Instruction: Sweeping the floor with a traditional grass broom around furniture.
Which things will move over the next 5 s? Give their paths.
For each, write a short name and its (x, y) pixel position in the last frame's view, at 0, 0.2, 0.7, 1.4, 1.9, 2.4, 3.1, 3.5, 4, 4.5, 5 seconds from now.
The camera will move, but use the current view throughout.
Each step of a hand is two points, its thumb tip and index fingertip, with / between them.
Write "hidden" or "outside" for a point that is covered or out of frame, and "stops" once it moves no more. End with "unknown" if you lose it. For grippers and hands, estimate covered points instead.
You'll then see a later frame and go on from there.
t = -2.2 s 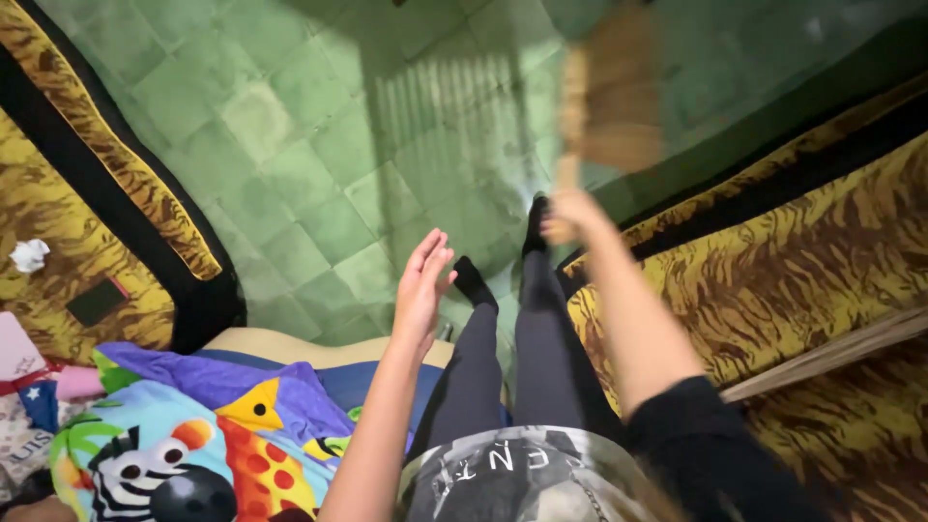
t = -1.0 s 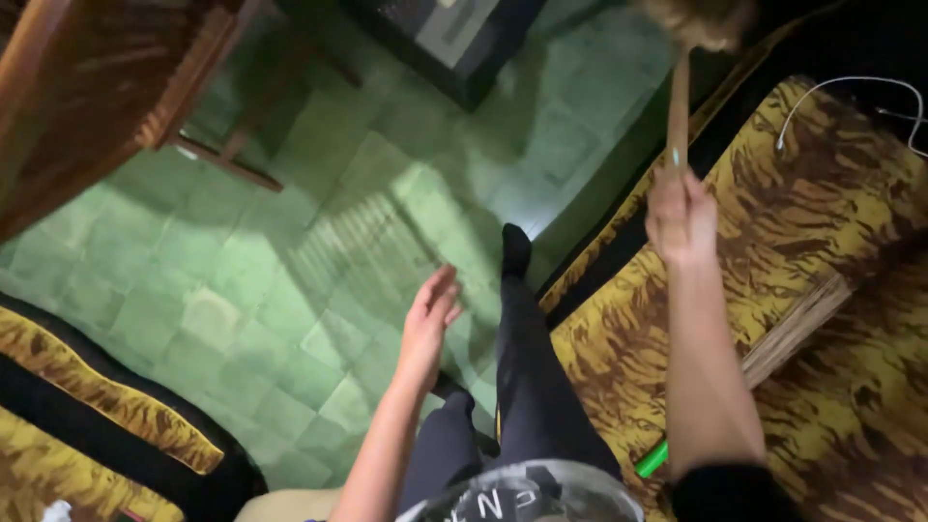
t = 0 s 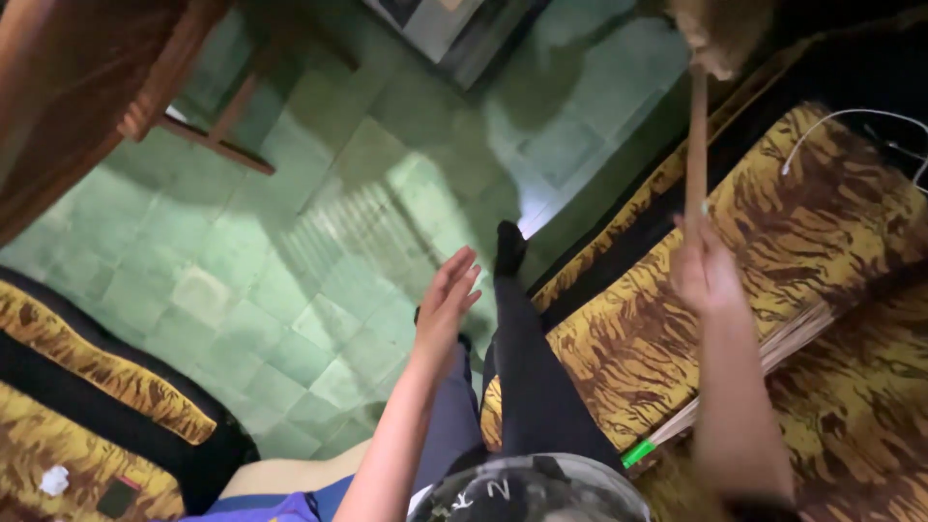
grass broom with wooden handle: (699, 94) (590, 161) (539, 264) (324, 276) (340, 325) (255, 328) (340, 471) (180, 341) (150, 453) (226, 441) (47, 379)
left hand: (467, 276)/(465, 250) (413, 305)/(414, 279) (288, 397)/(296, 363) (246, 440)/(253, 408) (216, 457)/(223, 425) (221, 494)/(227, 464) outside/(195, 514) outside/(168, 503) outside/(124, 508) outside outside
right hand: (699, 222)/(681, 225) (577, 222)/(588, 232) (653, 430)/(643, 433) (368, 322)/(380, 316) (449, 440)/(474, 410) (306, 338)/(323, 344) (374, 446)/(385, 441) (227, 318)/(241, 314) (154, 434)/(161, 395) (256, 399)/(259, 400) (130, 365)/(132, 358)

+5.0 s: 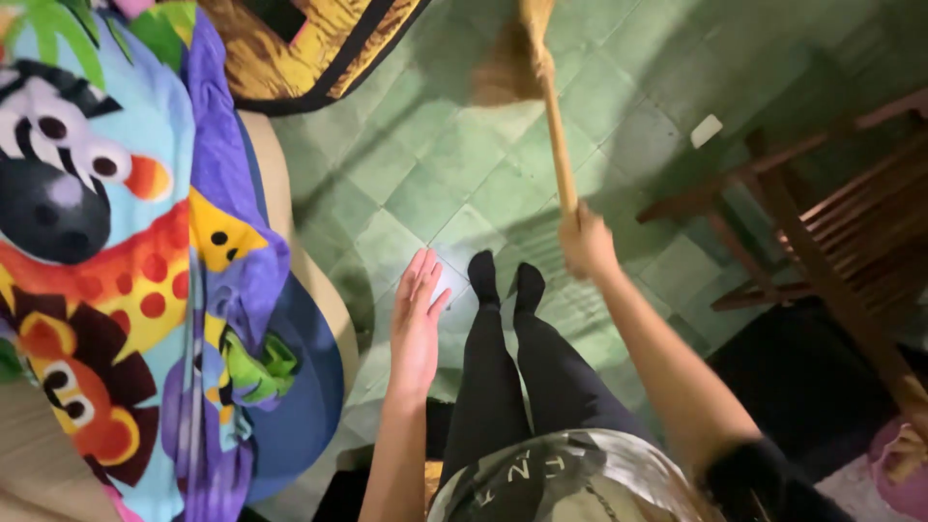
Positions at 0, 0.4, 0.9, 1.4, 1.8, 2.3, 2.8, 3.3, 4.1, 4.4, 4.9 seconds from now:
grass broom with wooden handle: (548, 87) (466, 269) (626, 162) (779, 58) (521, 186) (713, 48) (592, 81) (454, 56) outside (453, 87) outside
left hand: (424, 280)/(422, 252) (454, 229)/(453, 202) (566, 177)/(557, 153) (641, 114)/(624, 94) (649, 89)/(630, 72) (621, 49)/(602, 37) outside outside outside outside outside
right hand: (568, 218)/(572, 214) (522, 373)/(515, 338) (641, 240)/(642, 243) (740, 248)/(766, 210) (566, 259)/(569, 264) (694, 143)/(697, 142) (695, 199)/(676, 186) (490, 120)/(492, 123) (614, 126)/(608, 127) (487, 113)/(491, 127) outside

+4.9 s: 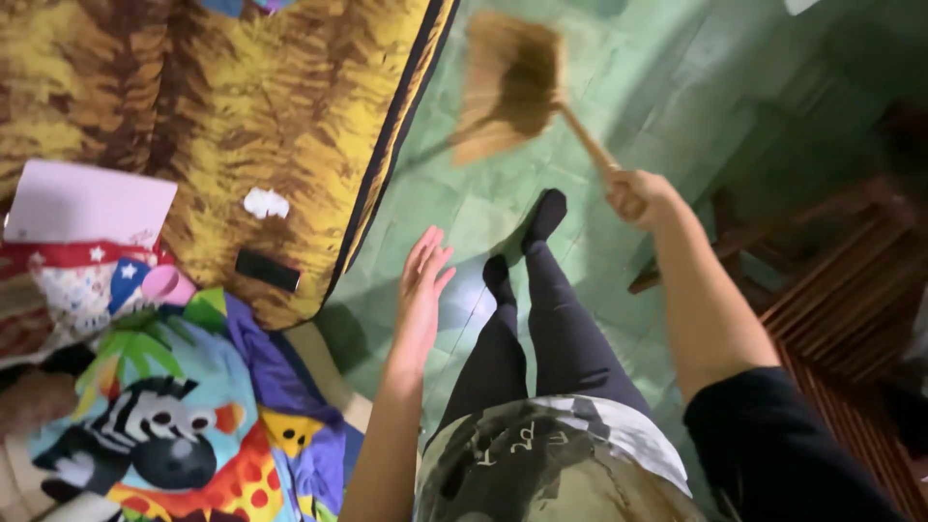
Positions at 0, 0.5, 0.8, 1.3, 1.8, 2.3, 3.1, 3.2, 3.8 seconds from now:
grass broom with wooden handle: (554, 104) (707, 44) (543, 148) (684, 63) outside outside (749, 31) (711, 78) (771, 58)
left hand: (435, 253)/(430, 230) (542, 121)/(534, 97) (596, 75)/(583, 54) (604, 74)/(592, 53) (615, 95)/(609, 109) (701, 4)/(693, 14) (668, 31)/(642, 49) (648, 67)/(626, 78) (725, 87)/(720, 86)
right hand: (610, 174)/(610, 185) (714, 223)/(720, 202) (602, 230)/(589, 220) (679, 160)/(673, 170) (701, 83)/(667, 93) (854, 109)/(797, 117) (875, 136)/(823, 135) (869, 150)/(819, 148) (788, 260)/(752, 255)

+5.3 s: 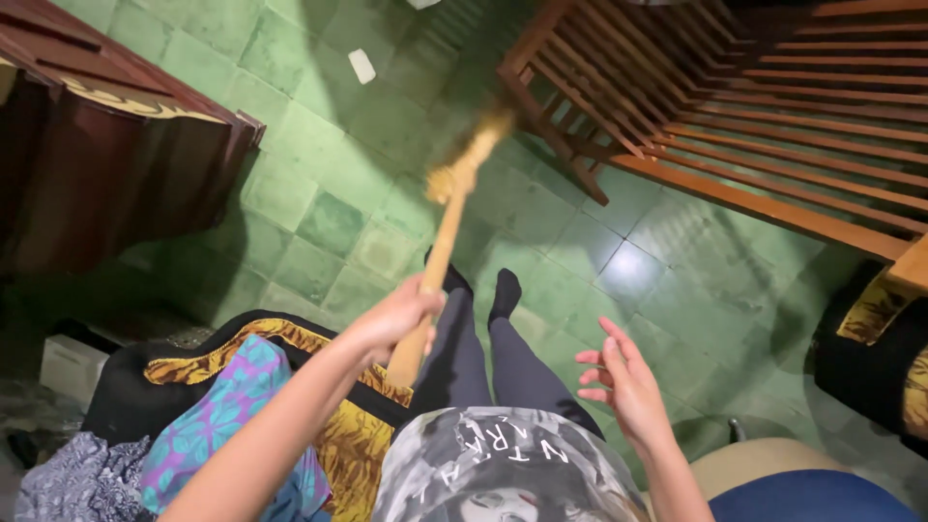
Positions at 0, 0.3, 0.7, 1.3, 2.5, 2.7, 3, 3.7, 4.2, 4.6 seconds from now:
grass broom with wooden handle: (454, 210) (522, 264) (433, 165) (335, 256) (244, 153) (199, 202) (232, 273) (234, 189) (257, 270) (265, 186)
left hand: (442, 295)/(440, 288) (484, 297)/(478, 305) (458, 194)/(456, 195) (320, 372)/(334, 361) (300, 181)/(307, 186) (266, 249)/(271, 246) (294, 267)/(296, 271) (271, 235)/(290, 240) (311, 250)/(317, 252) (307, 184)/(318, 186)
right hand: (613, 341)/(604, 322) (621, 339)/(613, 320) (633, 351)/(629, 335) (511, 306)/(508, 286) (286, 140)/(300, 149) (268, 171)/(280, 187) (266, 189)/(279, 204) (271, 166)/(280, 180) (286, 191)/(296, 203) (294, 170)/(303, 187)

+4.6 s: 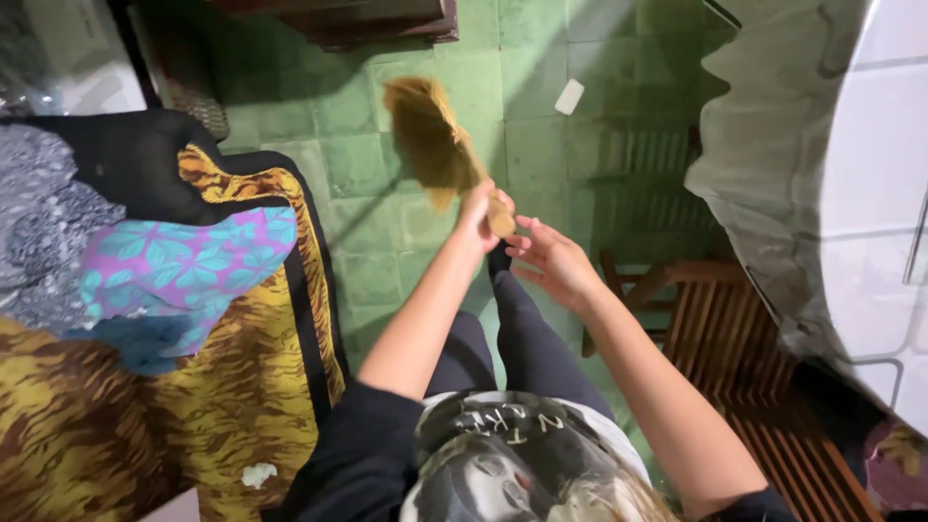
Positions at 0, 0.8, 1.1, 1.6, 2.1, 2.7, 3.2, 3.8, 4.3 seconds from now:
grass broom with wooden handle: (461, 145) (257, 188) (177, 138) outside outside (238, 133) (354, 163) (583, 100) (611, 319)
left hand: (491, 182)/(495, 192) (350, 237)/(347, 229) (252, 180)/(259, 176) outside (8, 52)/(34, 57) (76, 121)/(98, 105) (255, 152)/(273, 138) (490, 133)/(494, 120) (573, 93)/(571, 90)
right hand: (536, 221)/(514, 221) (333, 239)/(345, 245) (223, 182)/(251, 199) outside (225, 26)/(227, 35) (303, 238)/(318, 234) (410, 233)/(414, 241) (584, 272)/(600, 251) (608, 461)/(604, 459)

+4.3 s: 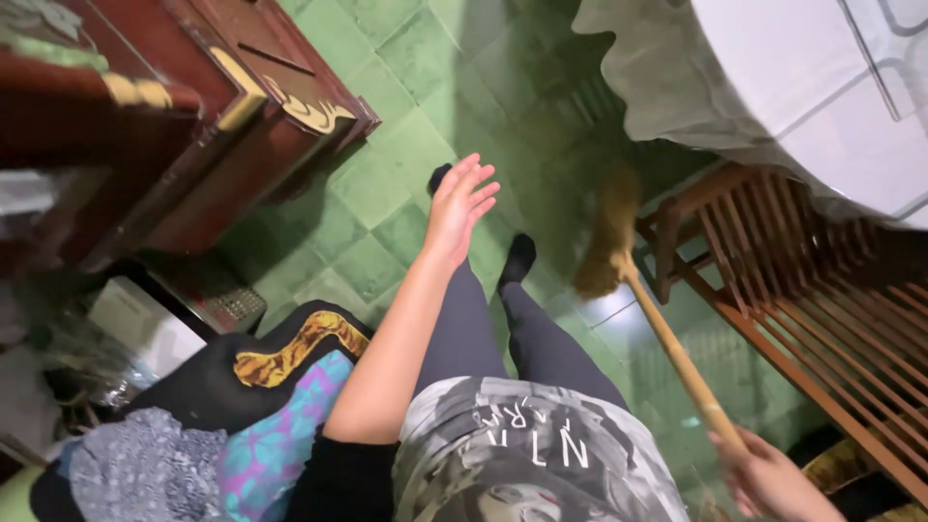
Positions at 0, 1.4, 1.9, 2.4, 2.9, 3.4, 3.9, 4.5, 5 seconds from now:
grass broom with wooden handle: (642, 297) (609, 194) outside outside outside outside (650, 174) (606, 162) (670, 166)
left hand: (473, 172)/(474, 159) (374, 7)/(392, 9) outside/(367, 4) outside (323, 5)/(338, 7) outside (454, 48)/(462, 50) (605, 126)/(605, 124) (620, 178)/(617, 171)
right hand: (712, 434)/(711, 430) (626, 238)/(630, 254) (462, 11)/(473, 24) (514, 111)/(486, 121) outside (524, 112)/(498, 111) (612, 221)/(615, 233) (586, 274)/(584, 268) (627, 181)/(632, 186)

